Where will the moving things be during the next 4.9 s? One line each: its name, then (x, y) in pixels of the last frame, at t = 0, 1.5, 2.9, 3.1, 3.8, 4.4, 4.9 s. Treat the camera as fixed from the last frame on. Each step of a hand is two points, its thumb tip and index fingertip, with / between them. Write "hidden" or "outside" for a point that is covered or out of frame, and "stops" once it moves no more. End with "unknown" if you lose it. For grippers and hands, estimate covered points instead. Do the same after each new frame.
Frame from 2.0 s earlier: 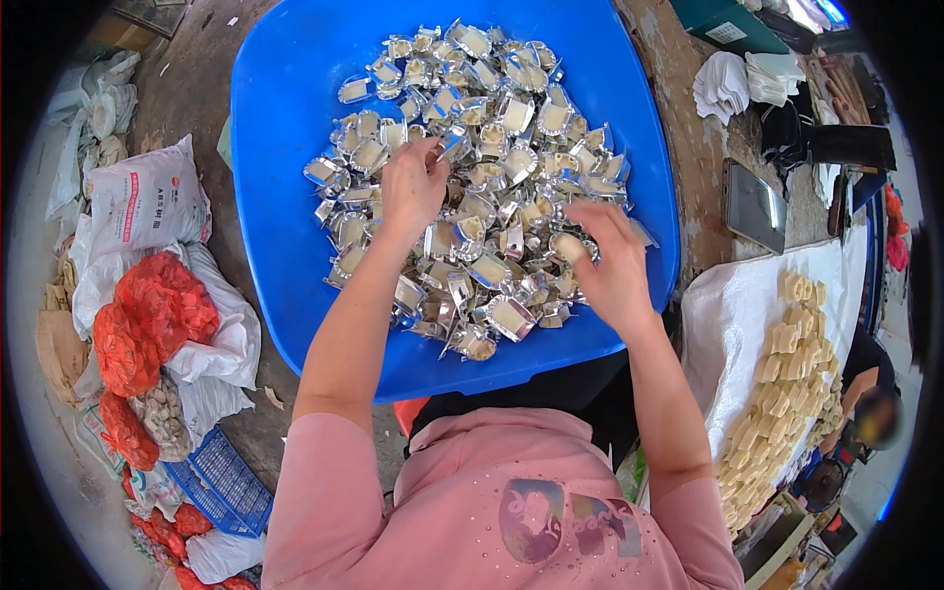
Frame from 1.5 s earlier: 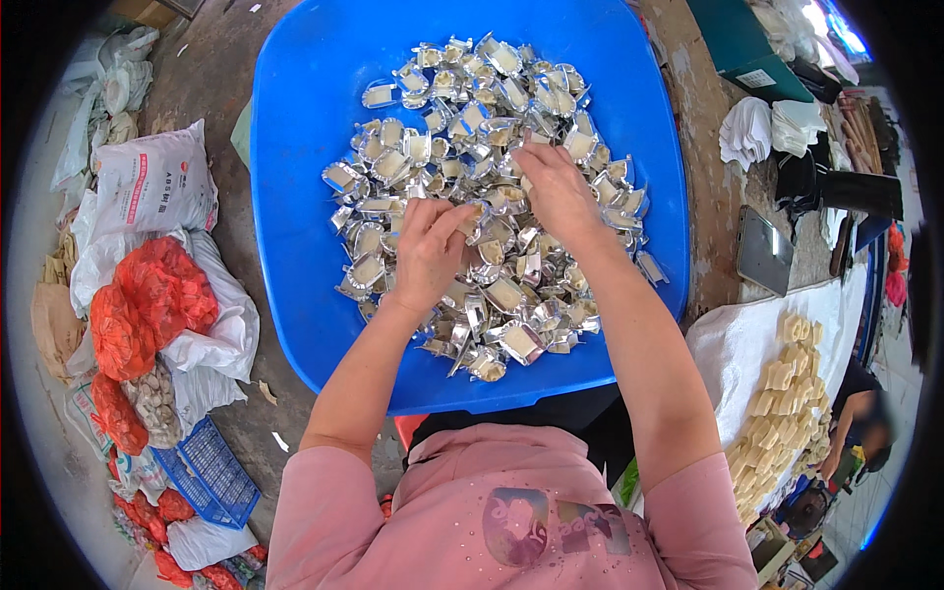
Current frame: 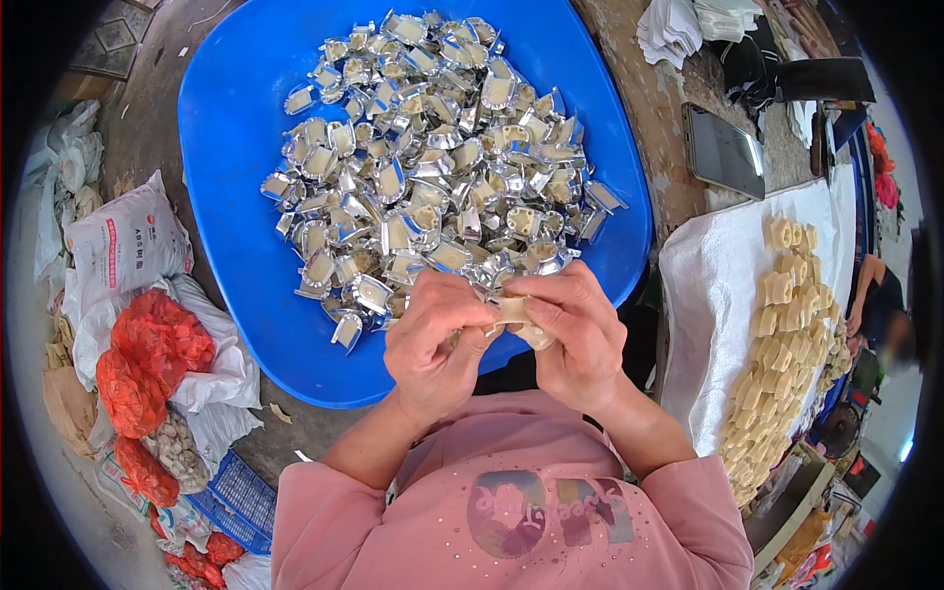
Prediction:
silver and cream plastic piece: (509, 310) (337, 138) stops
left hand: (499, 322)/(489, 310) (344, 183)/(333, 150) (506, 278)/(502, 263) (515, 280)/(514, 269) (371, 198)/(362, 176) (413, 241)/(410, 204) (321, 205)/(310, 176)
right hand: (518, 319)/(525, 303) (561, 257)/(552, 235) (528, 288)/(532, 268) (536, 280)/(537, 266) (581, 230)/(580, 199) (449, 231)/(417, 194) (477, 240)/(456, 210)

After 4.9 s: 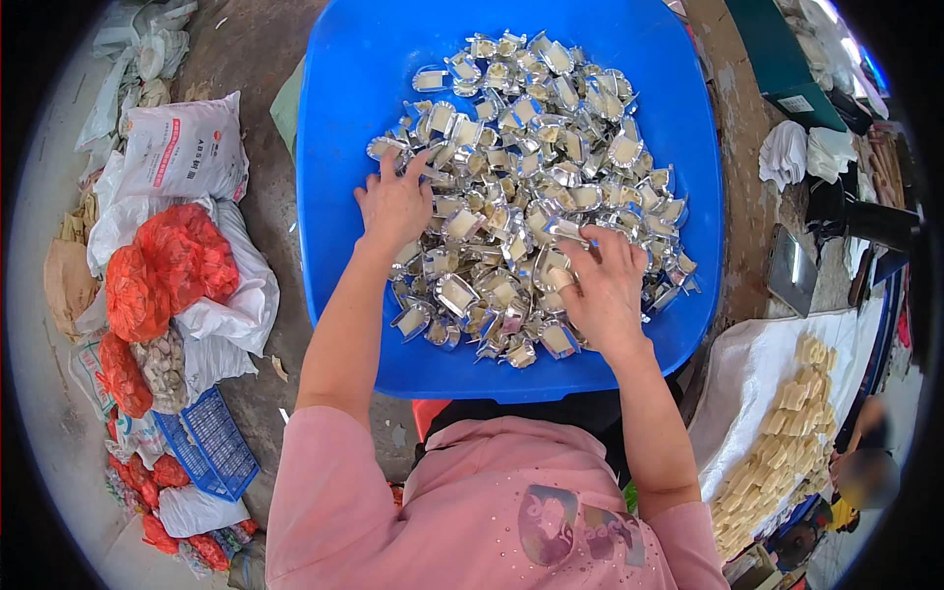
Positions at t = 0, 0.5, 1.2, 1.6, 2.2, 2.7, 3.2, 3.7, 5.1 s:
silver and cream plastic piece: hidden hidden (553, 257) (559, 271) (570, 291) (586, 300) (599, 293) hidden hidden
silver and cream plastic piece: hidden hidden (512, 289) (511, 306) (540, 329) (563, 359) (573, 350) (537, 335) (560, 199)
left hand: (421, 189)/(419, 157) (405, 201)/(405, 181) (508, 267)/(522, 245) (522, 279)/(544, 264) (564, 304)/(567, 286) (578, 315)/(592, 317) (584, 304)/(598, 300) (533, 265)/(564, 229) (534, 204)/(547, 195)
right hand: (571, 279)/(564, 247) (623, 284)/(639, 270) (644, 296)/(654, 276) (588, 312)/(600, 269) (584, 319)/(608, 283) (591, 328)/(607, 302) (601, 317)/(614, 294) (592, 349)/(611, 321) (596, 328)/(595, 294)

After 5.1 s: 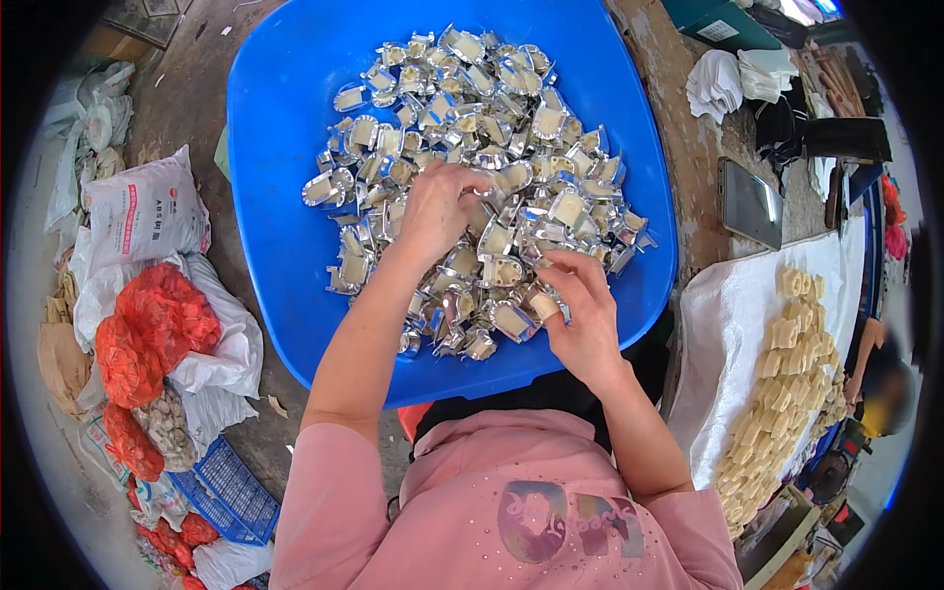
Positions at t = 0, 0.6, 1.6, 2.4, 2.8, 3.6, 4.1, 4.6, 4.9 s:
silver and cream plastic piece: hidden (554, 286) (571, 340) (571, 316) (563, 310) (573, 287) hidden hidden hidden
silver and cream plastic piece: hidden hidden hidden hidden hidden hidden hidden (433, 211) (516, 289)
left hand: (466, 197)/(477, 185) (507, 285)/(503, 270) (562, 343)/(561, 326) (557, 322)/(552, 309) (548, 314)/(546, 302) (551, 296)/(550, 267) (381, 191)/(408, 173) (419, 215)/(431, 192) (502, 295)/(510, 275)
right hand: (551, 306)/(539, 272) (567, 301)/(573, 274) (563, 342)/(577, 321) (567, 332)/(578, 305) (564, 328)/(570, 300) (565, 304)/(581, 277) (606, 276)/(626, 244) (587, 282)/(602, 253) (529, 308)/(530, 279)

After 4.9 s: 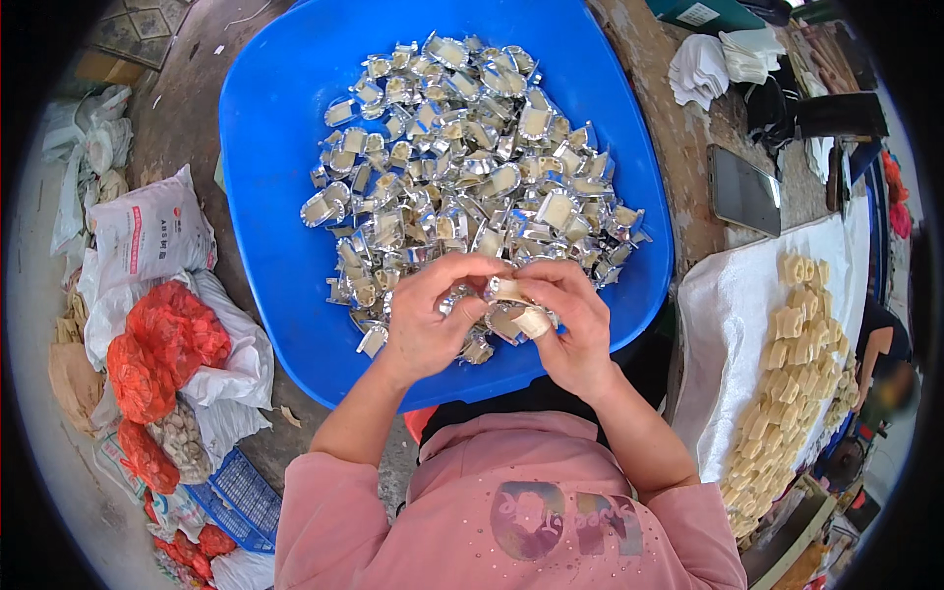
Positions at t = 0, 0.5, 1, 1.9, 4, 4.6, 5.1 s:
silver and cream plastic piece: (504, 294) (560, 315) (564, 311) hidden hidden hidden hidden
silver and cream plastic piece: hidden hidden hidden hidden (568, 317) (561, 316) (516, 264)
left hand: (490, 300)/(497, 280) (536, 320)/(537, 307) (542, 313)/(546, 303) (363, 171)/(371, 154) (548, 314)/(547, 300) (549, 316)/(544, 303) (485, 281)/(495, 266)
right hand: (520, 312)/(517, 283) (557, 325)/(566, 304) (561, 316)/(568, 302) (603, 282)/(612, 262) (570, 322)/(581, 297) (560, 317)/(567, 305) (525, 308)/(534, 264)

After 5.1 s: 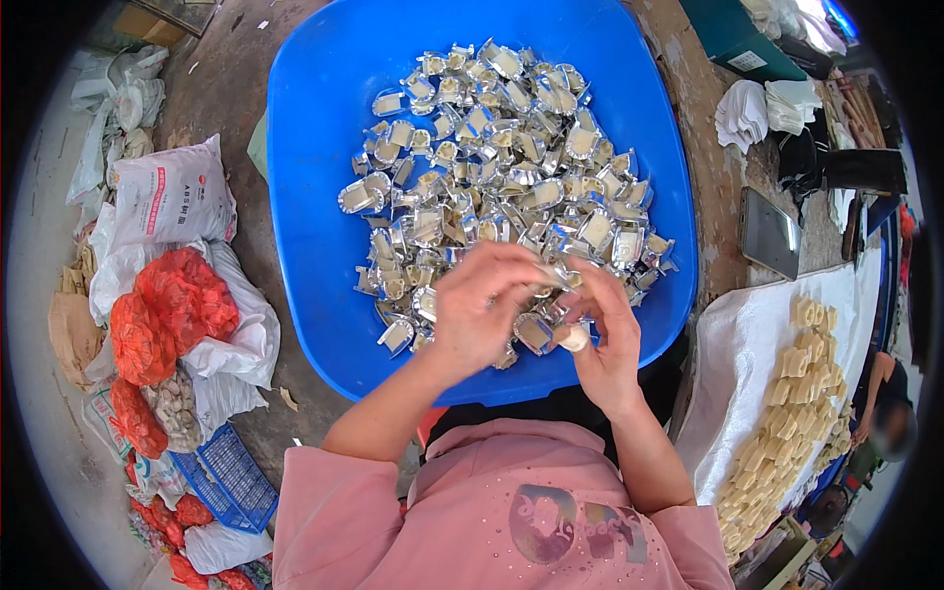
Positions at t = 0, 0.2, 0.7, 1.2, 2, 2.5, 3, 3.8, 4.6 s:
silver and cream plastic piece: (558, 276) (479, 236) hidden hidden hidden hidden hidden hidden hidden
silver and cream plastic piece: hidden hidden hidden hidden (589, 328) (611, 341) (614, 329) (601, 369) (462, 198)
left hand: (525, 288)/(539, 275) (454, 253)/(465, 224) (410, 162)/(428, 135) (435, 106)/(453, 79) (580, 338)/(582, 328) (600, 346)/(595, 336) (606, 343)/(603, 329) (587, 363)/(597, 362) (453, 213)/(463, 204)
right hand: (559, 319)/(576, 277) (566, 317)/(589, 263) (592, 319)/(603, 284) (600, 326)/(613, 293) (581, 344)/(589, 334) (615, 357)/(637, 332) (621, 350)/(636, 332) (609, 375)/(613, 364) (607, 294)/(609, 259)

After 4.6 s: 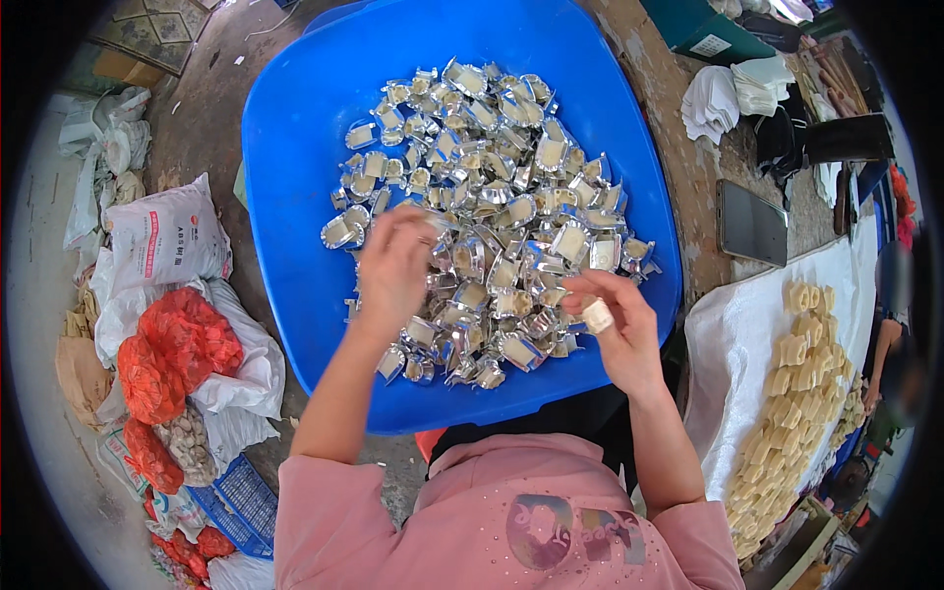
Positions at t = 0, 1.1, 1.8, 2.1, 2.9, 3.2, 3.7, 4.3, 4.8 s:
silver and cream plastic piece: hidden hidden hidden hidden hidden hidden (437, 296) (543, 334) (542, 367)
left hand: (426, 244)/(433, 234) (470, 192)/(464, 162) (465, 158)/(446, 128) (488, 154)/(446, 131) (474, 215)/(489, 196) (467, 332)/(493, 280) (446, 306)/(442, 261) (501, 297)/(548, 314) (531, 299)/(557, 336)
right hand: (583, 307)/(581, 273) (576, 332)/(575, 308) (588, 342)/(586, 324) (592, 345)/(592, 326) (584, 351)/(582, 330) (584, 347)/(582, 328) (580, 347)/(575, 327) (562, 354)/(565, 336) (567, 358)/(551, 351)

